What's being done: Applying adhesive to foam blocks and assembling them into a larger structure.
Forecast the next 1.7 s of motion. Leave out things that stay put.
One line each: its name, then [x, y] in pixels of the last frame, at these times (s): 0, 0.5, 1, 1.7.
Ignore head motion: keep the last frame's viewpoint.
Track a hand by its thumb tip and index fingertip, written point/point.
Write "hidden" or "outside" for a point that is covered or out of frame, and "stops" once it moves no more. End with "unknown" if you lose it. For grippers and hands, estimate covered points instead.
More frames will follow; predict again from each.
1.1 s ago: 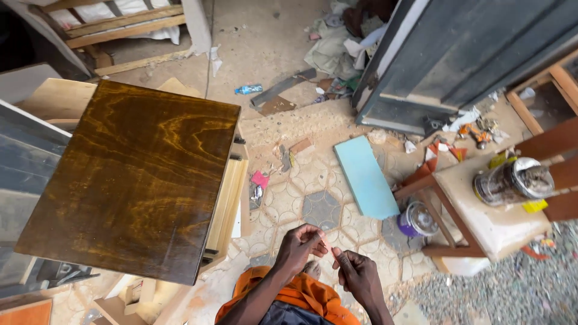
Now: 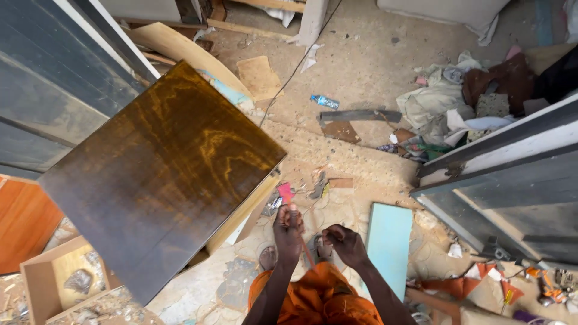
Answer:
orange pencil: [304, 246] [334, 211] [400, 88] outside
left hand: [293, 205]/[296, 216] [313, 186]/[325, 201] [378, 61]/[395, 48] outside
right hand: [327, 232]/[324, 234] [375, 204]/[370, 209] [538, 26]/[476, 31] outside

